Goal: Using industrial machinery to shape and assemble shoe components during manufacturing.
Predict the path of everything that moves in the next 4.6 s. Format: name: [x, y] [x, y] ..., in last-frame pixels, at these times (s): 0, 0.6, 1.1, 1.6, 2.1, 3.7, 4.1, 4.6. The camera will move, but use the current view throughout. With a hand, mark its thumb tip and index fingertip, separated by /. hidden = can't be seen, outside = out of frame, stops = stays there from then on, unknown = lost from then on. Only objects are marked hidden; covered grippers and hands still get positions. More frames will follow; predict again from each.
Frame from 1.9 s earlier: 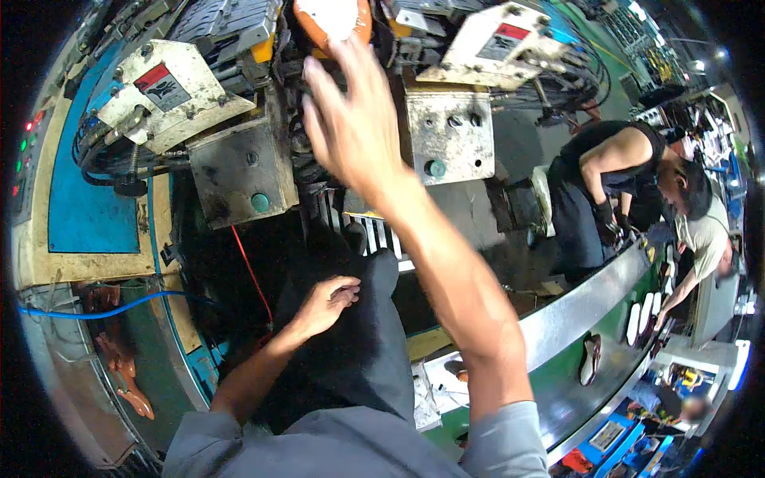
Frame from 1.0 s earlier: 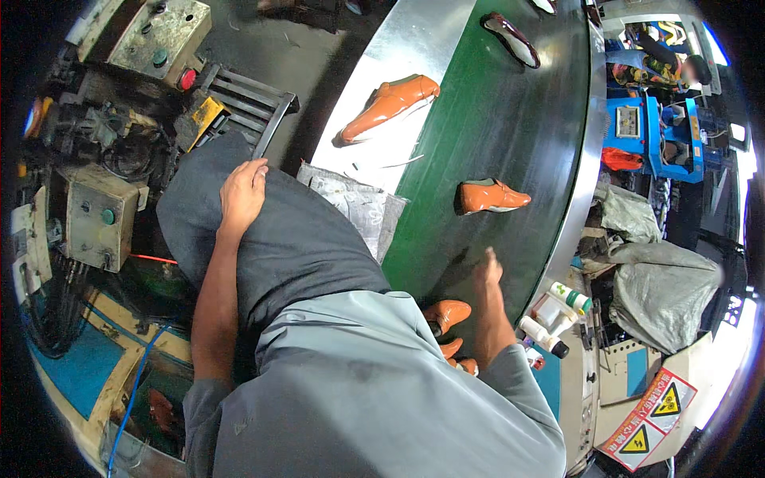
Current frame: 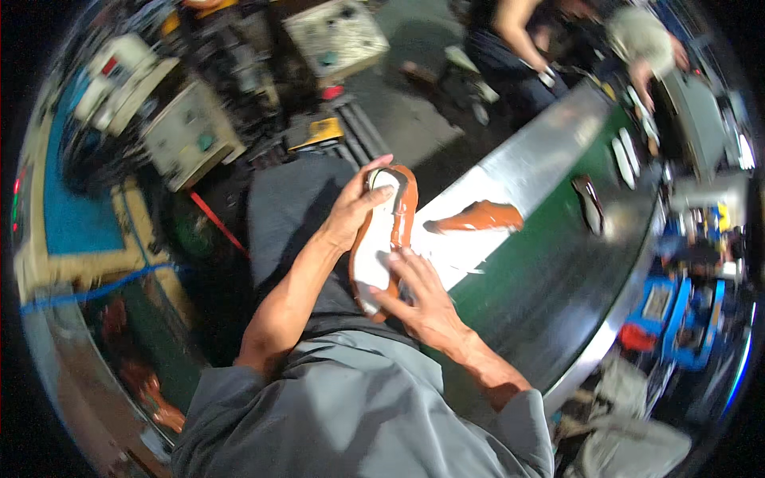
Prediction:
tan shoe with white insole: [206, 4] [206, 4] [206, 4] [206, 4] [206, 4] [165, 143] [218, 158] [244, 147]
tan shoe with white insole: [384, 239] [276, 235] [295, 254] [302, 223] [306, 218] [208, 26] [198, 9] outside
left hand: [396, 196]/[393, 165] [272, 268]/[247, 206] [310, 279]/[287, 227] [286, 190]/[284, 176] [283, 187]/[286, 177] [128, 165]/[181, 128] [181, 153]/[221, 145] [209, 130]/[242, 131]
right hand: [399, 306]/[376, 280] [314, 256]/[327, 190] [323, 258]/[327, 207] [339, 272]/[308, 233] [352, 268]/[314, 254] [229, 67]/[207, 42] [208, 38]/[194, 21] [191, 11]/outside

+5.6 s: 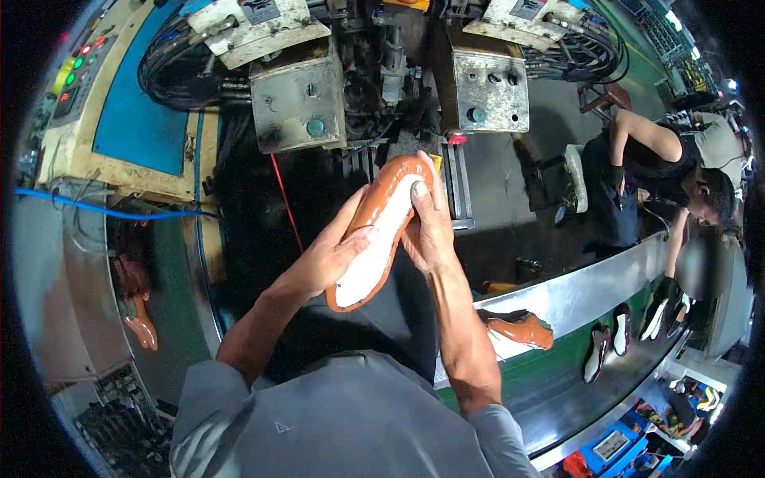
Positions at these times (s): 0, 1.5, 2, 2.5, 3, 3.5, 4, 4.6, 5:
tan shoe with white insole: [378, 233] [169, 349] stops
tan shoe with white insole: hidden [366, 431] [367, 437] [354, 441] [240, 368] [407, 263] [388, 285] [346, 259] [357, 255]
left hand: [373, 235]/[369, 190] [295, 460]/[288, 470] [335, 434]/[337, 425] [335, 434]/[326, 429] [175, 370]/[177, 315] [381, 280]/[405, 265] [388, 330]/[391, 261] [320, 220]/[328, 212] [337, 201]/[343, 212]
right hand: [420, 184]/[417, 155] [366, 220]/[360, 220] [347, 238]/[342, 237] [349, 243]/[346, 241] [275, 368]/[254, 348] [394, 301]/[437, 249] [391, 298]/[430, 259] [376, 312]/[341, 293] [385, 308]/[352, 284]

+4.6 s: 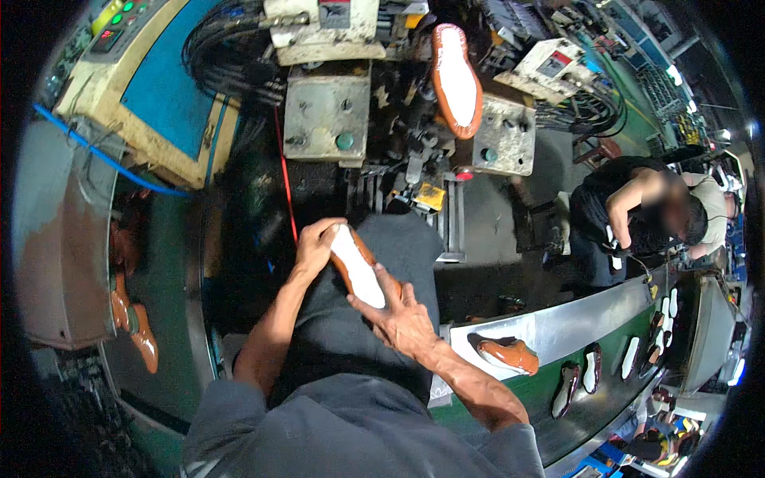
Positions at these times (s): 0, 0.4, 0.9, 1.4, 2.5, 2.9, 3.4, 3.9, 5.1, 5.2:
tan shoe with white insole: [455, 80] [455, 80] [424, 88] [367, 131] [376, 190] [388, 179] [403, 213] [402, 252] [390, 312] [391, 313]
tan shoe with white insole: [357, 269] [372, 265] [495, 136] [454, 56] [445, 18] [453, 33] [465, 57] stops
metal pincers: [470, 374] [470, 374] [470, 374] [470, 374] [470, 374] [470, 374] hidden hidden [461, 371] [454, 336]
left hand: [336, 229]/[344, 222] [357, 213]/[360, 224] [427, 59]/[437, 65] [350, 108]/[387, 97] [362, 161]/[381, 174] [372, 151]/[395, 168] [404, 203]/[402, 178] [385, 308]/[372, 239] [380, 324]/[374, 283] [382, 325]/[376, 283]
right hand: [382, 323]/[352, 300] [392, 319]/[367, 291] [487, 199]/[488, 147] [438, 111]/[439, 66] [439, 29]/[436, 11] [438, 21]/[438, 4] [444, 163]/[435, 149] [422, 231]/[435, 192] [460, 371]/[451, 369] [443, 352]/[444, 341]

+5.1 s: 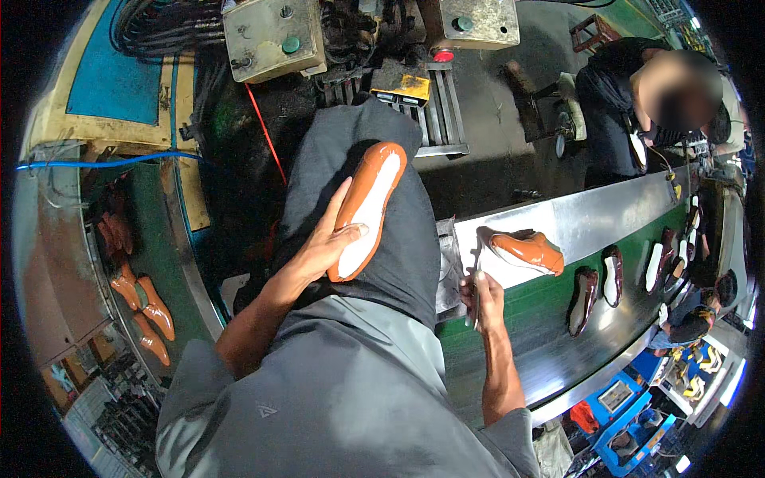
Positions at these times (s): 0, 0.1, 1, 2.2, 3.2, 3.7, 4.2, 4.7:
tan shoe with white insole: [366, 212] [366, 213] [328, 213] [152, 301] stops
tan shoe with white insole: hidden hidden hidden [290, 416] [291, 425] [187, 224] [348, 173] [323, 175]
metal pincers: [476, 277] [458, 234] [396, 155] hidden hidden hidden hidden hidden
left hand: [363, 230]/[350, 184] [365, 230]/[352, 183] [346, 224]/[338, 183] [243, 389]/[236, 384] [279, 431]/[277, 435] [210, 290]/[206, 275] [299, 105]/[300, 91] [291, 138]/[296, 131]
right hand: [473, 277]/[463, 275] [445, 255]/[447, 242] [413, 180]/[419, 162] [488, 225]/[492, 221] [339, 179]/[340, 176] [191, 253]/[193, 219] [345, 199]/[366, 157] [359, 235]/[320, 211]

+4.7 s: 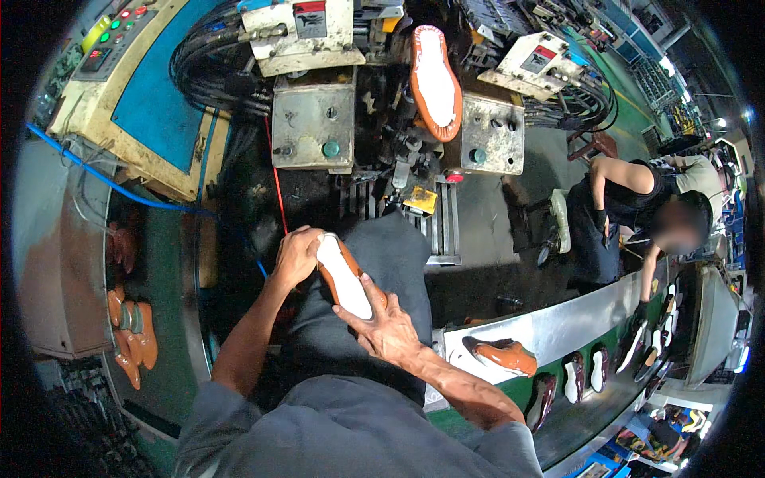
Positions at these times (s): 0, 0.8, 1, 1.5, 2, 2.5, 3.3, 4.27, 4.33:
tan shoe with white insole: [435, 82] [366, 100] [316, 141] [343, 189] [370, 169] [376, 171] [396, 256] [149, 365] [147, 361]
tan shoe with white insole: [343, 280] [451, 69] [435, 65] [427, 59] [417, 22] [416, 25] [425, 47] stops
left hand: [317, 238]/[321, 232] [347, 120]/[356, 101] [269, 157]/[320, 165] [311, 188]/[348, 204] [348, 175]/[369, 186] [356, 174]/[379, 191] [384, 262]/[382, 220] [174, 370]/[160, 359] [176, 368]/[164, 354]
right hand: [365, 334]/[336, 310] [443, 128]/[436, 80] [425, 123]/[417, 77] [418, 109]/[413, 72] [409, 33]/[407, 13] [415, 191]/[418, 191] [422, 220]/[425, 191] [388, 233]/[384, 229] [386, 230]/[381, 227]

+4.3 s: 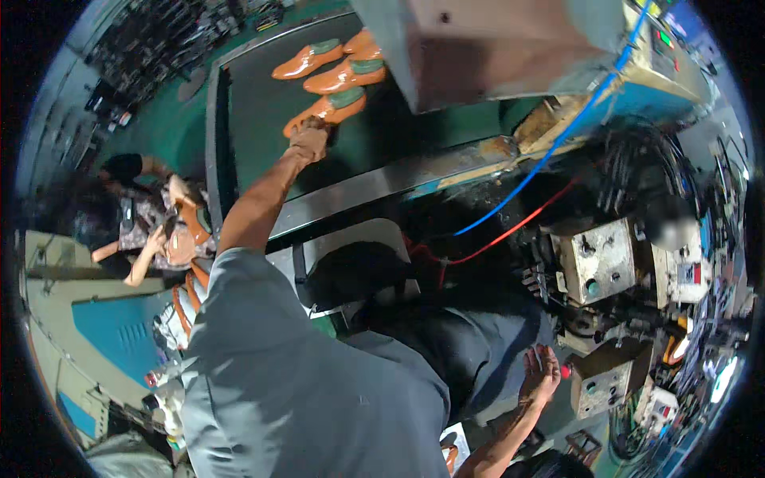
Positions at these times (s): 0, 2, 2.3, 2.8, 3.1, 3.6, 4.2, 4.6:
tan shoe with white insole: [325, 112] [342, 112] stops
tan shoe with white insole: [678, 342] [678, 342] [678, 342] [678, 342] [653, 360] [665, 358] [629, 362] [624, 357]
tan shoe with white insole: hidden [541, 367] [525, 349] [527, 353] [581, 418] [665, 358] [674, 342] [684, 332]
left hand: [317, 146]/[328, 125] [568, 315]/[572, 313] [540, 307]/[543, 306] [536, 310]/[541, 310] [659, 333]/[650, 330] [651, 327]/[640, 313] [615, 332]/[596, 334] [611, 335]/[590, 332]
right hand: [549, 356]/[547, 349] [501, 372]/[542, 364] [472, 369]/[504, 346] [476, 376]/[502, 356] [531, 425]/[562, 416] [626, 359]/[654, 347] [649, 340]/[667, 332] [673, 327]/[684, 320]

